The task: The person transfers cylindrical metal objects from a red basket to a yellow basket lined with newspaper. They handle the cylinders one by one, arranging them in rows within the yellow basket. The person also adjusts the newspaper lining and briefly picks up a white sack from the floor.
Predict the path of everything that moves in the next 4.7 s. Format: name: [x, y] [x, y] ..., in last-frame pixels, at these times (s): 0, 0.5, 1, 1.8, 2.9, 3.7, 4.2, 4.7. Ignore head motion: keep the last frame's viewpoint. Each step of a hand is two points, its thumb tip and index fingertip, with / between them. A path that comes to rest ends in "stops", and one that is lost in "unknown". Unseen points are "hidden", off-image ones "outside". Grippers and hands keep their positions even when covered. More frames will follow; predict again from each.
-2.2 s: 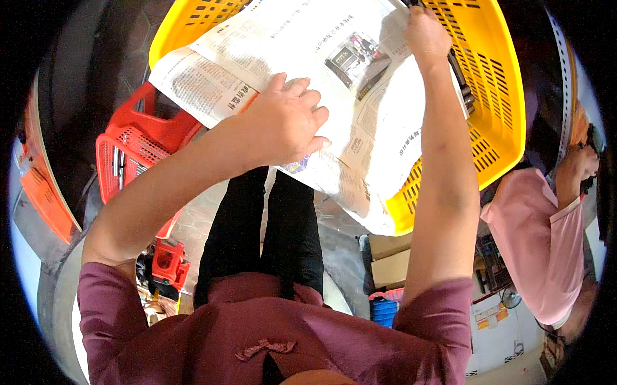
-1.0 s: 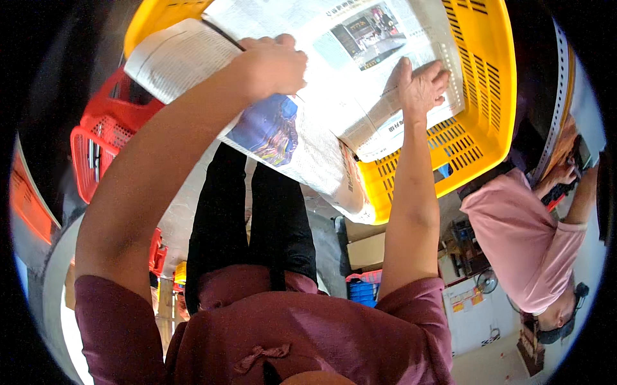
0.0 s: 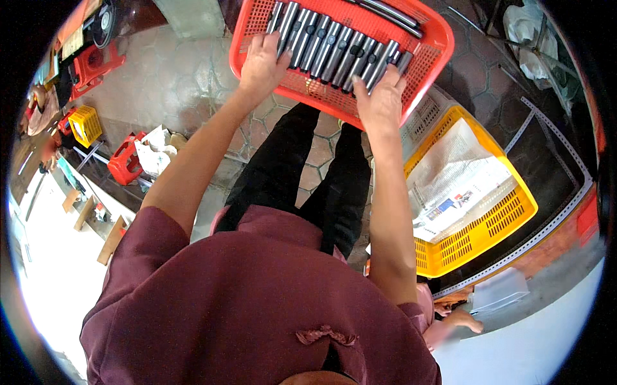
metal cylinder: [402, 65] [401, 66] [392, 108] [477, 161] [481, 166] stops
metal cylinder: [287, 27] [289, 21] [281, 24] [453, 191] [467, 202] [489, 176] [482, 165] [486, 169]
metal cylinder: [275, 19] [276, 14] [273, 17] [460, 191] [470, 200] [475, 205] [473, 203] [475, 193]
left hand: [288, 52]/[278, 34] [305, 45]/[279, 18] [300, 35]/[284, 22] [451, 211]/[447, 186] [466, 211]/[468, 196] [473, 216]/[474, 198] [471, 216]/[471, 199] [482, 195]/[480, 193]
right hand: [357, 80]/[394, 69] [365, 73]/[384, 79] [371, 119]/[394, 122] [472, 161]/[476, 166] [476, 202]/[482, 193] [486, 177]/[492, 176] [488, 163]/[492, 160] [458, 208]/[468, 202]

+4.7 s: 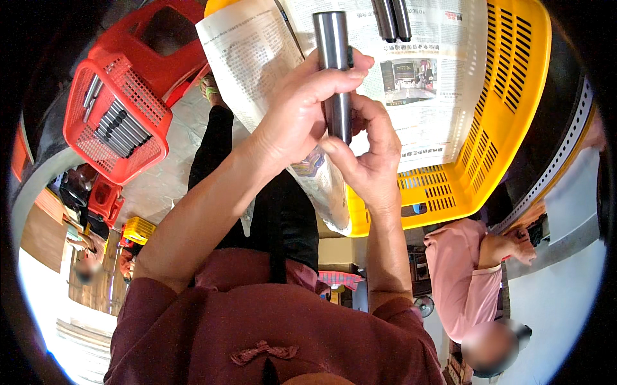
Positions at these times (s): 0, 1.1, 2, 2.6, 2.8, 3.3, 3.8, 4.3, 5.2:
metal cylinder: [335, 77] [401, 9] hidden hidden hidden [399, 13] stops
pair of metal cylinders: hidden hidden [134, 105] [150, 95] [148, 91] [145, 95] [284, 126] [422, 6] [420, 17]
left hand: [347, 67]/[365, 61] [328, 151]/[335, 127] [121, 137]/[106, 136] [128, 102]/[122, 92] [136, 79]/[138, 77] [132, 80]/[134, 72] [109, 170]/[123, 159] [230, 180]/[238, 172] [298, 174]/[301, 158]
right hand: [326, 133]/[348, 101] [365, 19]/[384, 16] [138, 126]/[137, 97] [157, 117]/[167, 100] [157, 123]/[160, 92] [150, 122]/[156, 99] [264, 138]/[300, 112] [408, 1]/outside [424, 16]/[434, 10]

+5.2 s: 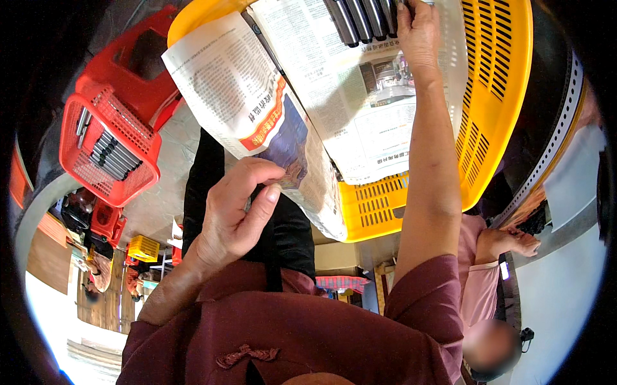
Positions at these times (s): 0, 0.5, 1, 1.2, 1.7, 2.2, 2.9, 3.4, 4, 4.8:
metal cylinder: hidden hidden hidden hidden [127, 133] [127, 112] [166, 187] [212, 167] [211, 169] [181, 173]
metal cylinder: [118, 147] [118, 147] [118, 147] [118, 147] [118, 147] [117, 124] [141, 201] [187, 177] [187, 179] [154, 196]
left hand: [275, 190]/[278, 173] [266, 192]/[271, 179] [227, 206]/[231, 195] [205, 218]/[203, 207] [123, 190]/[124, 184] [123, 183]/[128, 174] [147, 186]/[161, 152] [203, 159]/[215, 138] [205, 163]/[212, 144] [175, 184]/[190, 144]
right hand: [398, 12]/[409, 5] [402, 8]/[405, 6] [422, 21]/[432, 17] [334, 84]/[339, 59] [135, 147]/[130, 119] [139, 137]/[132, 101] [354, 87]/[362, 77] [389, 33]/[392, 36] [401, 34]/[389, 39] [206, 190]/[213, 163]

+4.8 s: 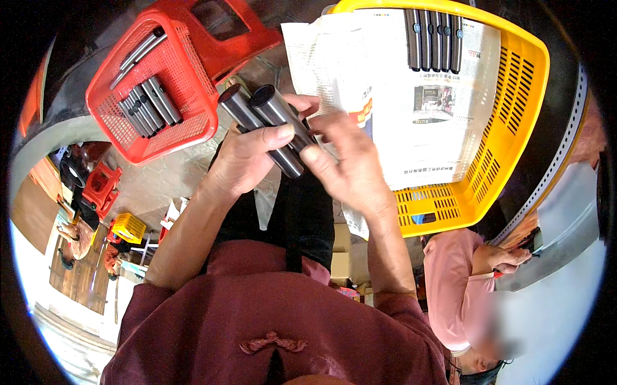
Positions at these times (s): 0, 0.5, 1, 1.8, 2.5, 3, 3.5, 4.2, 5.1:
metal cylinder: [286, 122] [319, 154] [407, 40] [408, 37] [409, 44] stops
metal cylinder: [260, 132] [291, 155] [276, 164] [284, 155] [398, 93] [390, 42] [394, 38] hidden [401, 44]
metal cylinder: [166, 99] [166, 99] [166, 99] [166, 99] [166, 99] [166, 99] [166, 99] [166, 93] [155, 139]
metal cylinder: [158, 104] [158, 104] [158, 104] [158, 104] [158, 104] [158, 104] [158, 104] [160, 101] [141, 147]
left hand: [287, 128]/[303, 99] [318, 156]/[341, 125] [297, 153]/[313, 145] [297, 138]/[302, 156] [374, 140]/[372, 116] [327, 151]/[335, 146] [315, 156]/[321, 150] [149, 131]/[155, 126] [135, 143]/[155, 117]
right hand: [306, 146]/[314, 124] [319, 184]/[333, 152] [395, 49]/[413, 53] [399, 39]/[417, 45] [395, 129]/[399, 117] [389, 64]/[386, 74] [397, 65]/[392, 74] [167, 112]/[176, 77] [164, 174]/[169, 133]

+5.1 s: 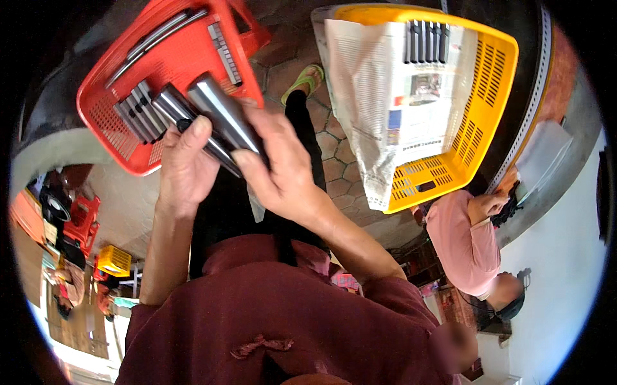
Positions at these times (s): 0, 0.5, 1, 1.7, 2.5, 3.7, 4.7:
metal cylinder: [227, 116] [457, 48] [453, 46] [458, 43] [456, 44] [451, 45] [463, 44]
metal cylinder: [196, 130] [368, 132] [392, 125] [388, 126] [383, 124] [385, 121] [384, 102]
left hand: [195, 121]/[214, 95] [372, 130]/[367, 126] [399, 125]/[385, 122] [395, 130]/[383, 127] [392, 130]/[380, 126] [398, 129]/[384, 127] [398, 110]/[392, 105]
right hand: [238, 157]/[250, 108] [452, 53]/[459, 51] [450, 42]/[456, 43] [453, 41]/[457, 42] [454, 42]/[463, 39] [449, 43]/[458, 44] [465, 66]/[470, 61]

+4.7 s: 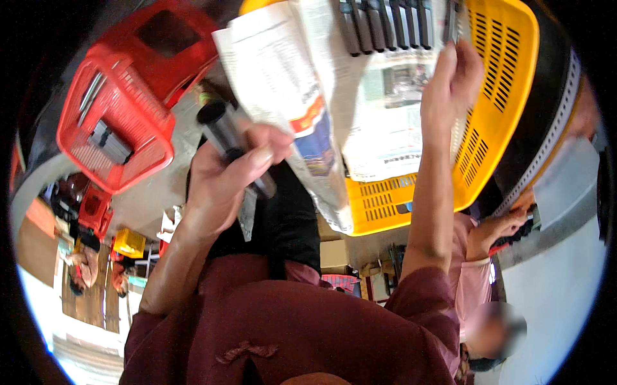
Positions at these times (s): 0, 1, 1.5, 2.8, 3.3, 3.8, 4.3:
metal cylinder: [236, 149] [441, 17] [444, 17] hidden [442, 29] stops
metal cylinder: hidden hidden hidden [120, 122] [110, 208] [345, 44] [328, 17]
bunch of three metal cylinders: [110, 144] [110, 144] [110, 144] [118, 141] [88, 167] [156, 172] [181, 174]
left hand: [263, 154]/[267, 143] [288, 172]/[298, 150] [285, 171]/[298, 154] [116, 139]/[125, 126] [99, 189]/[110, 150] [157, 198]/[185, 148] [190, 206]/[213, 146]
right hand: [447, 51]/[458, 43] [438, 29]/[453, 30] [445, 35]/[452, 27] [122, 136]/[132, 129] [123, 215]/[113, 192] [339, 63]/[357, 53] [327, 36]/[341, 28]

